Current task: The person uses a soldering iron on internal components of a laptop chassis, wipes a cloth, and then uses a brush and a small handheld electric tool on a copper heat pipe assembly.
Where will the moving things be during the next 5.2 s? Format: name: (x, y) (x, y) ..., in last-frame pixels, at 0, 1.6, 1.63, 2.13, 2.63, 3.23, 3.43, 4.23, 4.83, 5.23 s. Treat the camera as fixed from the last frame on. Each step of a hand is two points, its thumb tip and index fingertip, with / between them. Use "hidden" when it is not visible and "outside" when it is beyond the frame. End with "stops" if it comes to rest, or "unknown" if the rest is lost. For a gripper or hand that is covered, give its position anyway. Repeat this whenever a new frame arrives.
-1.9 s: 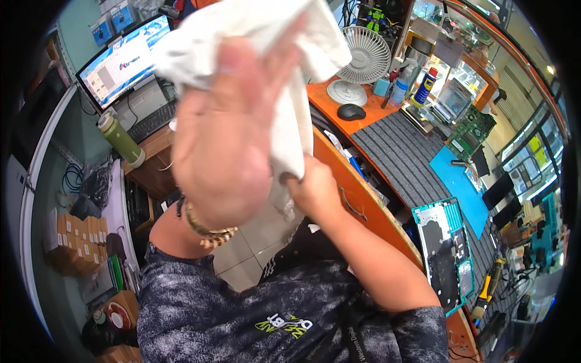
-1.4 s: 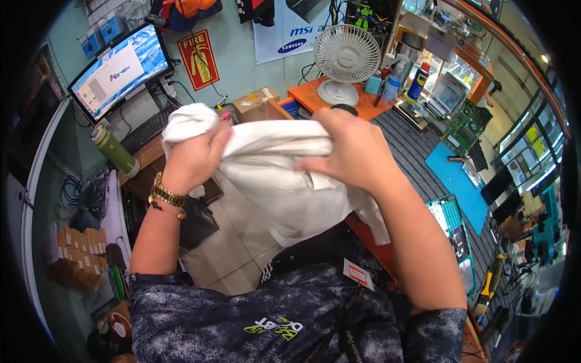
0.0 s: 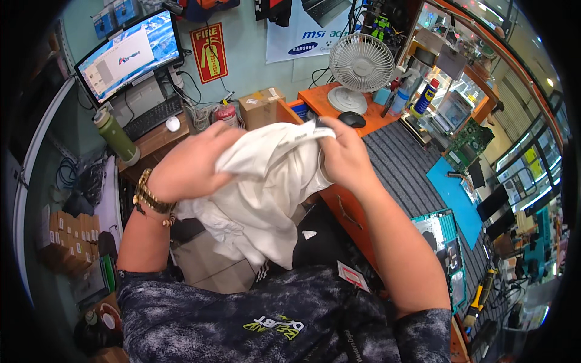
white cloth: (263, 186) (313, 169) (311, 170) (307, 150) (307, 163) (305, 147) (296, 144) (278, 175) (100, 182) (55, 191)
left hand: (226, 175)/(242, 135) (281, 139)/(272, 143) (278, 132)/(266, 138) (281, 176)/(266, 123) (256, 151)/(251, 136) (287, 177)/(272, 146) (296, 182)/(284, 155) (285, 213)/(271, 167) (128, 180)/(118, 178) (73, 177)/(66, 203)
right hand: (317, 139)/(308, 134) (356, 125)/(348, 121) (357, 126)/(350, 122) (317, 117)/(315, 98) (383, 155)/(380, 121) (327, 135)/(330, 119) (318, 142)/(325, 125) (291, 169)/(301, 141) (324, 168)/(334, 130) (401, 179)/(412, 144)

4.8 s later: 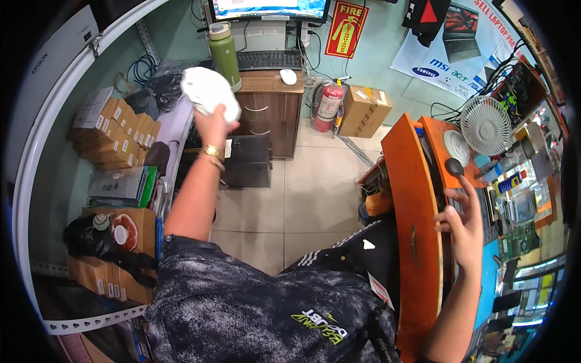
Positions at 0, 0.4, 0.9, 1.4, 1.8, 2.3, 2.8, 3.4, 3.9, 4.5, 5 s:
white cloth: (211, 93) (128, 78) (159, 91) hidden hidden hidden hidden hidden hidden hidden hidden
teal laptop chassis: (457, 322) (457, 322) (457, 322) (457, 322) (457, 322) (457, 322) (454, 329) (460, 316) (466, 305) stops
left hand: (226, 106)/(213, 98) (154, 74)/(131, 96) (294, 146)/(292, 137) (464, 281)/(466, 278) (457, 294)/(457, 290) (473, 257)/(471, 252) (466, 297)/(473, 282) (465, 279)/(464, 268) (471, 269)/(469, 259) (495, 262)/(496, 250) (494, 255)/(493, 247)
right hand: (451, 208)/(465, 179) (490, 247)/(504, 223) (491, 323)/(511, 305) (457, 340)/(476, 329) outside outside outside (451, 360)/outside (464, 345)/(454, 355) (453, 357)/(449, 361) (452, 357)/(450, 362)

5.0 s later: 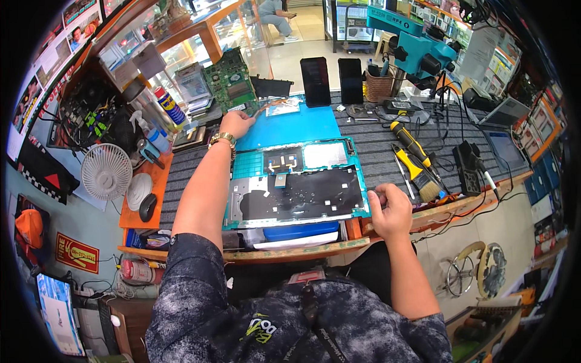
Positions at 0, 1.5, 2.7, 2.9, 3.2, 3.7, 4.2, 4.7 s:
copper heat pipe assembly: (269, 105) (281, 97) (473, 209) (478, 232) (481, 244) (482, 247) (483, 242) (487, 256)
yellow-handled brush: (418, 175) (418, 175) (491, 293) (489, 305) (476, 304) (494, 301) (501, 306) (506, 304)
left hand: (256, 122)/(248, 122) (278, 124)/(278, 121) (469, 242)/(471, 234) (474, 256)/(474, 252) (474, 266)/(474, 262) (475, 268)/(477, 265) (477, 264)/(478, 263) (474, 280)/(471, 280)
right hand: (372, 195)/(381, 194) (378, 190)/(384, 190) (489, 288)/(496, 286) (491, 300)/(493, 299) (479, 303)/(480, 301) (495, 298)/(495, 295) (497, 301)/(497, 298) (502, 302)/(501, 299)

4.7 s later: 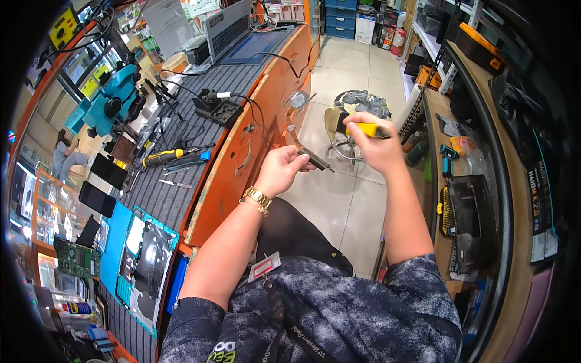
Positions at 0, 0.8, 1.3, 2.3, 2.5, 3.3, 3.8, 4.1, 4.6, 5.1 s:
copper heat pipe assembly: (292, 132) (296, 134) (279, 140) (276, 136) (273, 133) (253, 130) (252, 134) (257, 133) (270, 137) (295, 147)
yellow-handled brush: (358, 126) (354, 132) (355, 148) (366, 142) (362, 159) (331, 201) (350, 189) (357, 183) (358, 161) (358, 158)
left hand: (309, 157)/(310, 159) (308, 159)/(313, 159) (303, 161)/(310, 156) (295, 157)/(299, 157) (293, 154)/(298, 153) (279, 142)/(287, 146) (272, 140)/(280, 144) (272, 143)/(281, 146) (281, 149)/(294, 155) (310, 173)/(311, 172)
right hand: (349, 132)/(345, 132) (340, 130)/(339, 130) (337, 144)/(337, 146) (356, 136)/(352, 136) (352, 158)/(347, 153) (326, 194)/(322, 185) (340, 189)/(337, 184) (349, 182)/(345, 177) (371, 158)/(365, 150) (349, 157)/(347, 147)

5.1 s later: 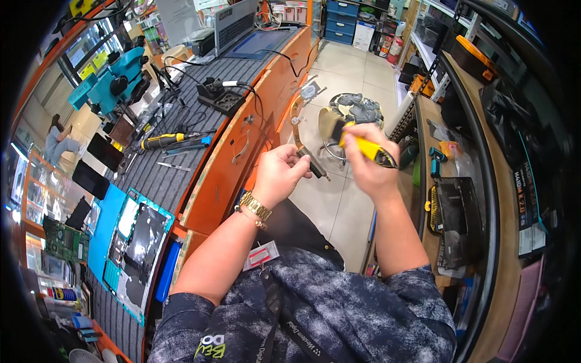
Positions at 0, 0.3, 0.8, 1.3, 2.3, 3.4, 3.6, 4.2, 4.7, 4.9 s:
copper heat pipe assembly: (297, 134) (294, 136) (294, 136) (300, 133) (315, 152) (321, 157) (320, 156) (328, 163) (325, 162) (295, 152)
yellow-handled brush: (359, 142) (364, 138) (344, 140) (338, 157) (397, 123) (372, 119) (401, 101) (373, 151) (355, 163) (329, 160)
left hand: (310, 159)/(310, 159) (305, 160)/(303, 163) (303, 161)/(301, 161) (302, 165)/(300, 167) (297, 175)/(296, 165) (299, 186)/(297, 180) (297, 183)/(291, 178) (295, 174)/(287, 171) (291, 173)/(283, 170) (279, 171)/(269, 168)
right hand: (349, 142)/(347, 133) (352, 137)/(352, 133) (342, 134)/(341, 134) (336, 153)/(332, 144) (406, 114)/(400, 108) (366, 120)/(360, 113) (400, 99)/(396, 93) (368, 146)/(367, 145) (346, 161)/(344, 156) (321, 164)/(319, 158)

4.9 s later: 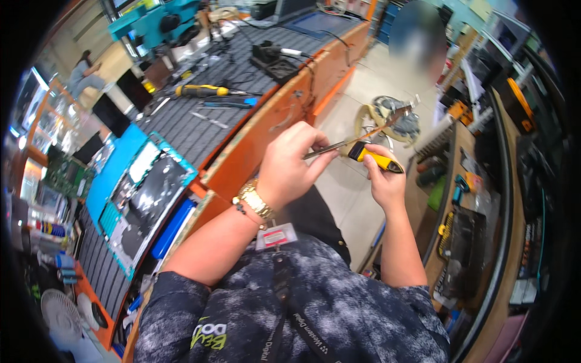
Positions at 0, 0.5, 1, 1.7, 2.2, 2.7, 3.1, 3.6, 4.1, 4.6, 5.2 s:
copper heat pipe assembly: (356, 139) (223, 62) (237, 73) (321, 106) (241, 81) (211, 112) (217, 104) (258, 88) (359, 128) (376, 136) (381, 141)
yellow-handled brush: (372, 157) (218, 146) (214, 133) stops
teal and black handheld air blower: (460, 187) (460, 187) (460, 187) (467, 166) (309, 118) (282, 69) (294, 52) (340, 113) (380, 179) (381, 180) (369, 184)
left hand: (332, 153)/(324, 147) (218, 111)/(215, 102) (234, 118)/(235, 108) (304, 146)/(303, 137) (249, 114)/(247, 107) (221, 148)/(220, 141) (227, 148)/(225, 141) (259, 130)/(259, 119) (338, 145)/(337, 138) (353, 149)/(362, 152) (355, 150)/(363, 154)
right hand: (366, 158)/(366, 152) (216, 163)/(216, 136) (385, 138)/(398, 132) (460, 171)/(466, 174) (319, 128)/(317, 111) (284, 81)/(296, 68) (296, 64)/(305, 54) (343, 122)/(338, 117) (390, 199)/(379, 158) (393, 195)/(377, 158) (385, 198)/(368, 163)

